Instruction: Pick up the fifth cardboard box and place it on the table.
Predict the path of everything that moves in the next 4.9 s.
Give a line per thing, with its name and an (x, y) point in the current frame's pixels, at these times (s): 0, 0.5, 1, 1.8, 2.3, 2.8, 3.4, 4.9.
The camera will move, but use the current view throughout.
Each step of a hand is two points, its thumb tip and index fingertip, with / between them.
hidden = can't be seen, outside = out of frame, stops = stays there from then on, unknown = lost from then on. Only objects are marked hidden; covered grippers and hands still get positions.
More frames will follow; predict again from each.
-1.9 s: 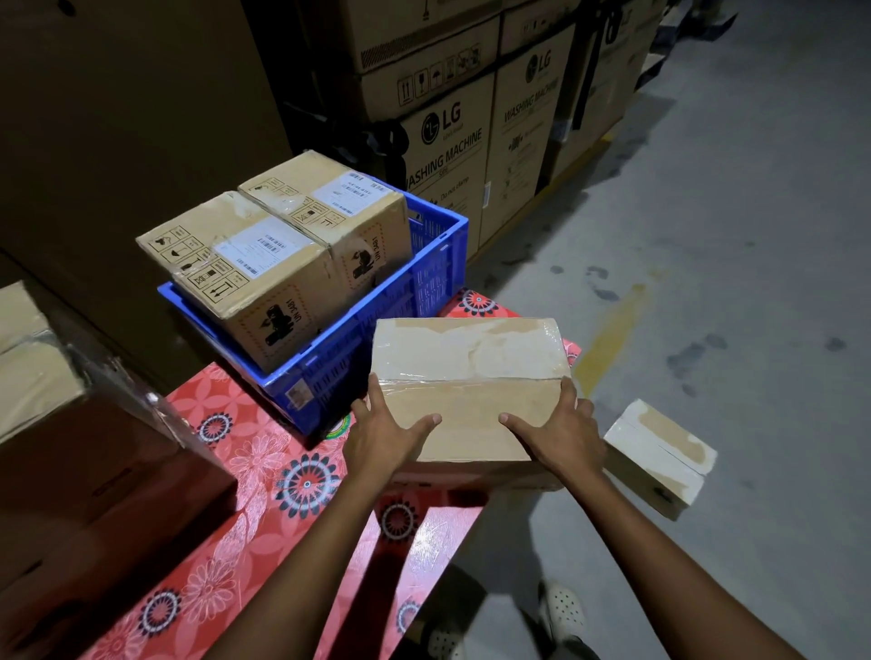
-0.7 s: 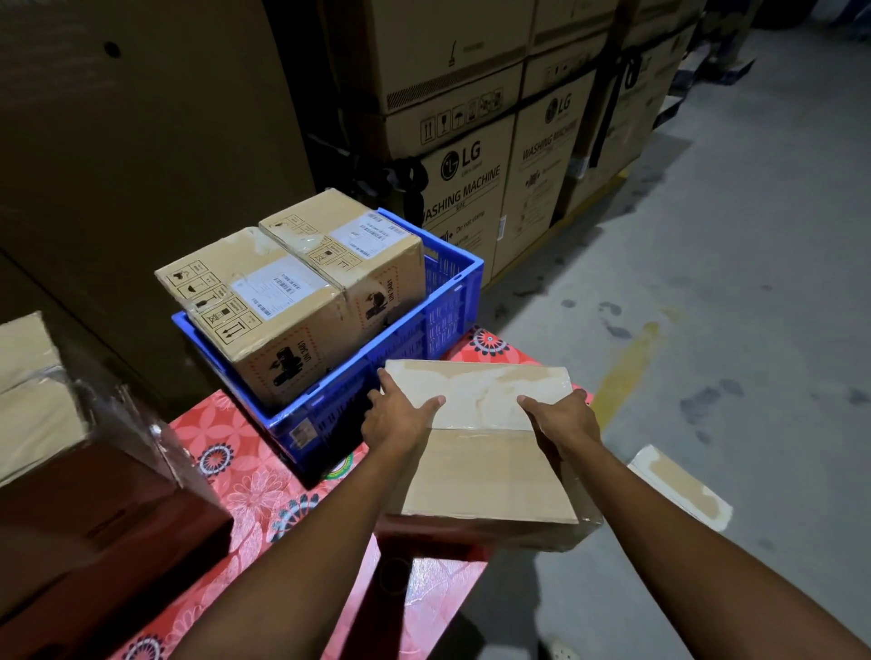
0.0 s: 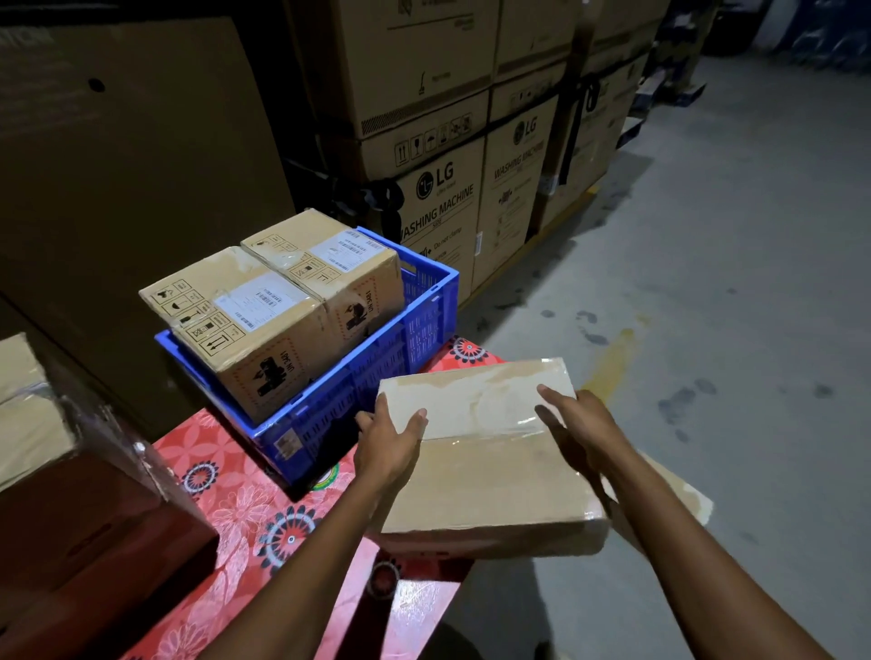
taped brown and white cardboard box with barcode labels: (487, 456) (478, 434) (421, 442) (435, 438) (439, 434) (442, 433) (532, 400) (493, 381)
left hand: (420, 410)/(385, 391) (407, 402)/(411, 410) (393, 443)/(392, 404) (403, 419)/(392, 394) (399, 370)/(404, 357) (407, 370)/(411, 355) (481, 285)/(484, 315) (426, 342)/(454, 364)
right hand: (535, 387)/(545, 399) (479, 392)/(484, 350) (449, 435)/(449, 376) (464, 405)/(468, 371) (446, 362)/(460, 347) (449, 360)/(473, 324) (615, 300)/(572, 319) (564, 325)/(540, 358)

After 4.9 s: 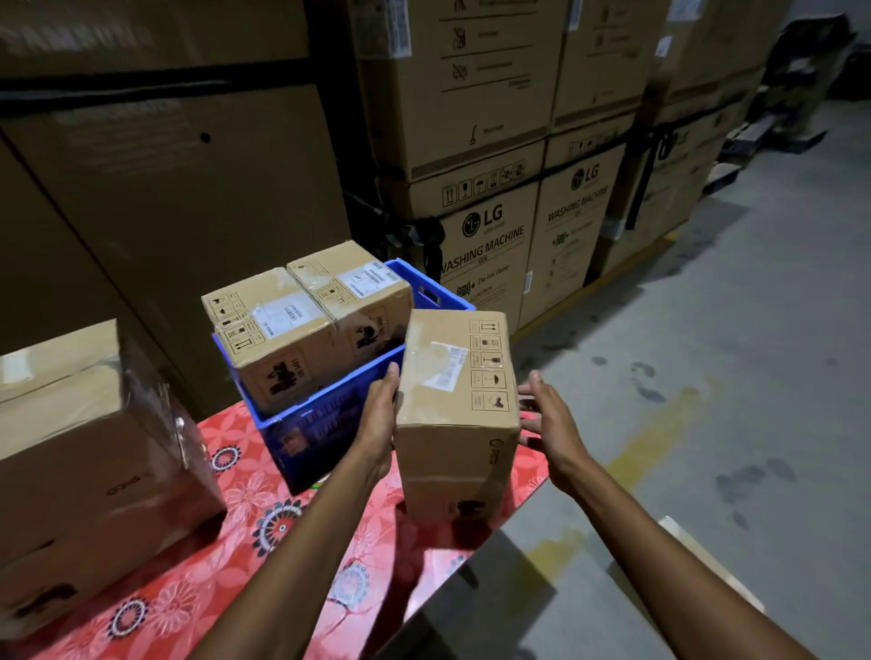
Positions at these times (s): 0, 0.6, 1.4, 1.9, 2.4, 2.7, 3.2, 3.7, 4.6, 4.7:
taped brown and white cardboard box with barcode labels: (457, 411) (440, 434) (442, 439) (449, 434) (496, 437) (550, 445) (411, 478) (226, 607) (39, 659) outside
left hand: (399, 366)/(425, 390) (417, 424)/(412, 396) (431, 365)/(432, 363) (437, 371)/(433, 361) (514, 348)/(503, 347) (574, 430)/(566, 393) (390, 492)/(366, 466) (166, 651)/(132, 624) outside outside
right hand: (528, 368)/(509, 397) (476, 431)/(492, 407) (470, 366)/(470, 376) (471, 369)/(505, 362) (508, 380)/(536, 369) (609, 411)/(613, 393) (466, 452)/(472, 422) (270, 564)/(283, 511) (120, 611)/(158, 548) (121, 609)/(161, 550)

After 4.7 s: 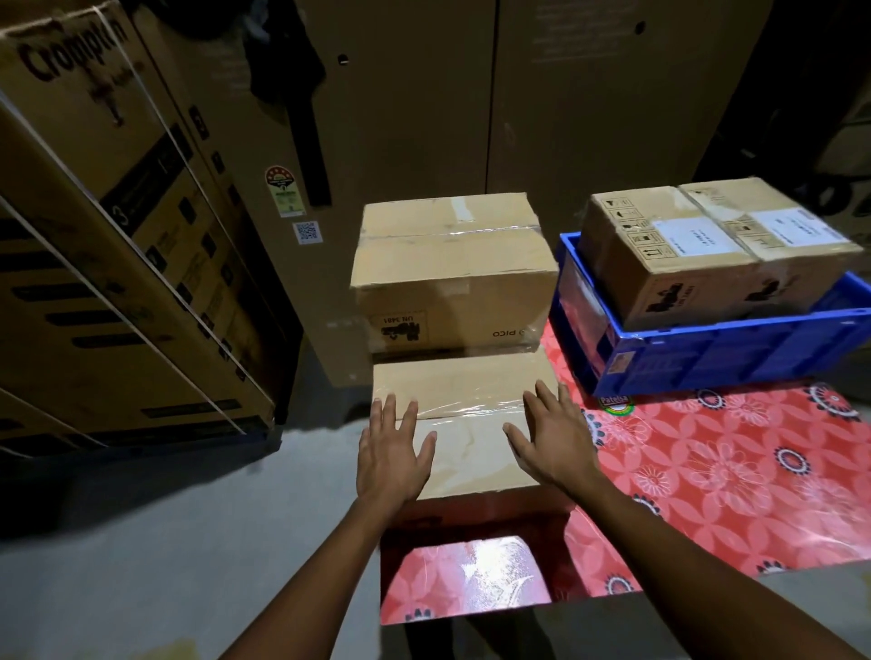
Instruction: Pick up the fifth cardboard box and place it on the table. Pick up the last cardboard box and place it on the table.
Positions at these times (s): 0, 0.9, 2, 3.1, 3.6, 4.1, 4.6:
taped brown and white cardboard box with barcode labels: (467, 430) (473, 410) stops
left hand: (429, 430)/(410, 398) (509, 374)/(488, 320) unknown
right hand: (510, 427)/(528, 399) (556, 372)/(584, 319) unknown

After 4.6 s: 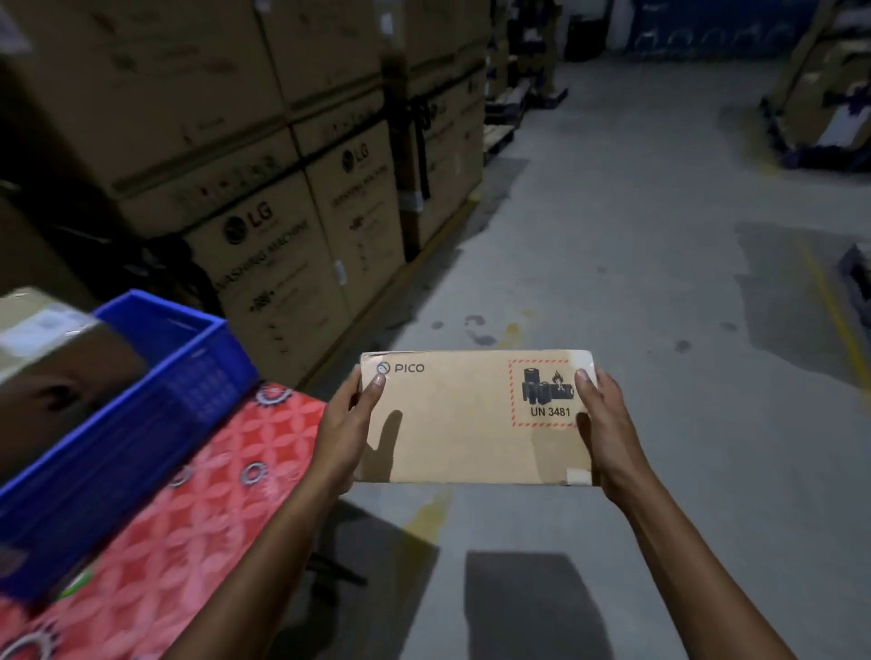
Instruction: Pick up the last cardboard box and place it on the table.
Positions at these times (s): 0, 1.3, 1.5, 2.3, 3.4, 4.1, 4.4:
PICO cardboard box with white patches: (476, 416) (149, 544) (160, 516) (164, 492) (171, 490) (142, 506) (106, 553)
left hand: (386, 379)/(389, 369) (16, 532)/(9, 512) (25, 510)/(20, 495) (81, 514)/(88, 491) (112, 456)/(45, 440) (61, 457)/(49, 456) (10, 507)/(20, 499)
right hand: (577, 371)/(571, 369) (216, 455)/(285, 438) (219, 440)/(288, 413) (212, 468)/(283, 403) (191, 432)/(273, 372) (192, 428)/(244, 401) (193, 469)/(234, 442)

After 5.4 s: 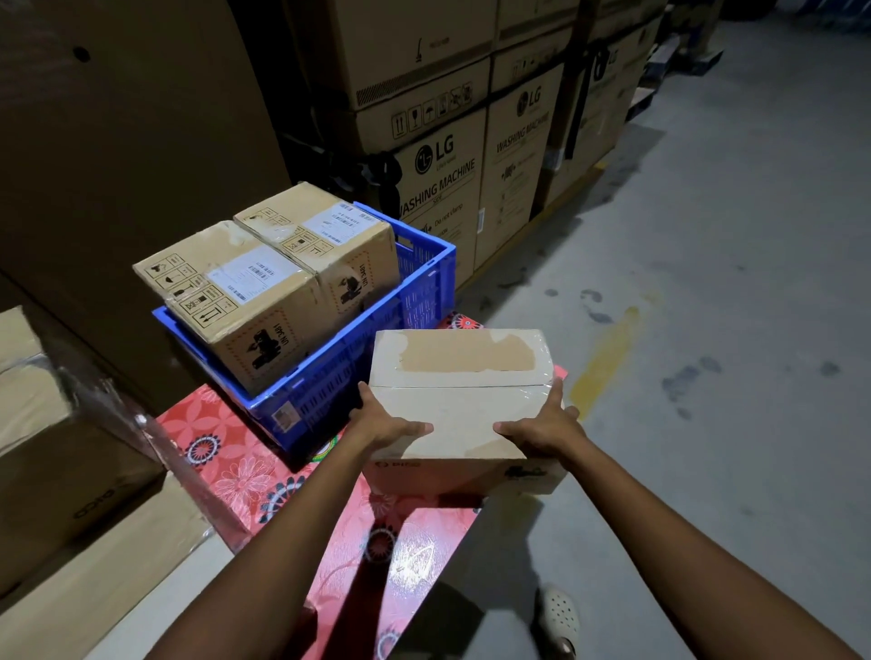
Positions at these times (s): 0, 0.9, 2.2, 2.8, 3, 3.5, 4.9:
PICO cardboard box with white patches: (463, 406) (467, 411) (480, 390) (473, 400) stops
left hand: (429, 428)/(358, 382) (434, 355)/(367, 342) (387, 317)/(370, 332) (388, 392)/(364, 398) (393, 400)/(363, 387) (446, 392)/(380, 343) (445, 345)/(393, 317)
right hand: (499, 429)/(564, 371) (485, 358)/(545, 342) (563, 311)/(579, 319) (557, 396)/(588, 405) (555, 404)/(585, 399) (499, 388)/(568, 342) (492, 342)/(552, 312)

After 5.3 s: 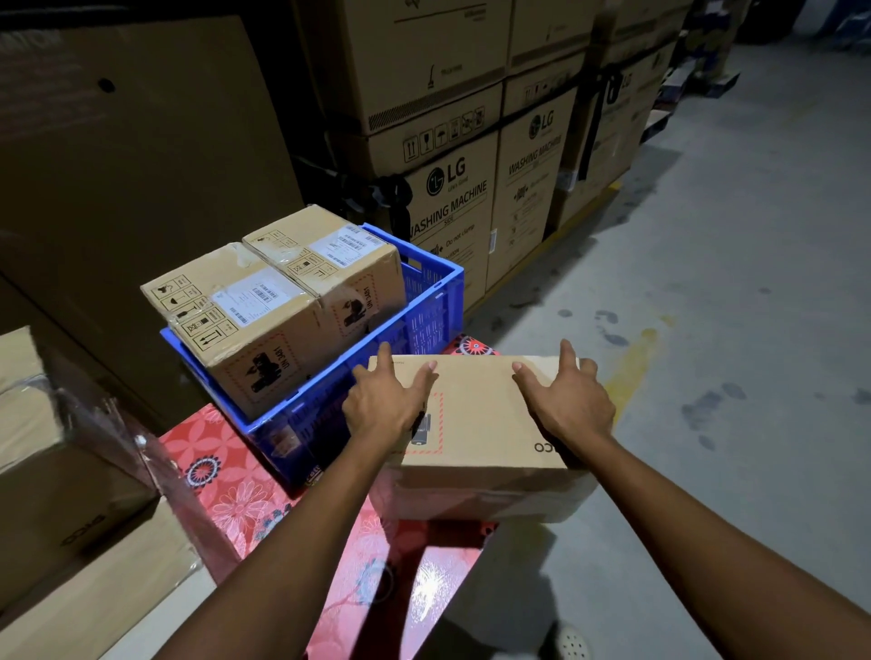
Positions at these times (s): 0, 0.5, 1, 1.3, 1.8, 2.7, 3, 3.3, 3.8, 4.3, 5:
PICO cardboard box with white patches: (479, 433) (483, 449) (470, 448) (470, 449) (469, 444) (470, 447) (472, 446) (474, 444) (479, 447) (504, 404) (520, 434)
left hand: (428, 362)/(380, 345) (398, 379)/(374, 384) (394, 454)/(373, 470) (405, 467)/(376, 474) (440, 464)/(380, 415) (443, 415)/(390, 377) (446, 383)/(381, 366) (450, 389)/(382, 366) (437, 374)/(377, 367) (437, 398)/(389, 381) (415, 379)/(380, 380)
right hand: (523, 362)/(571, 341) (565, 372)/(588, 377) (554, 457)/(567, 478) (539, 472)/(562, 486) (492, 466)/(559, 428) (494, 408)/(556, 383) (491, 386)/(558, 374) (490, 387)/(560, 372) (520, 369)/(574, 371) (579, 397)/(622, 393) (605, 357)/(610, 340)

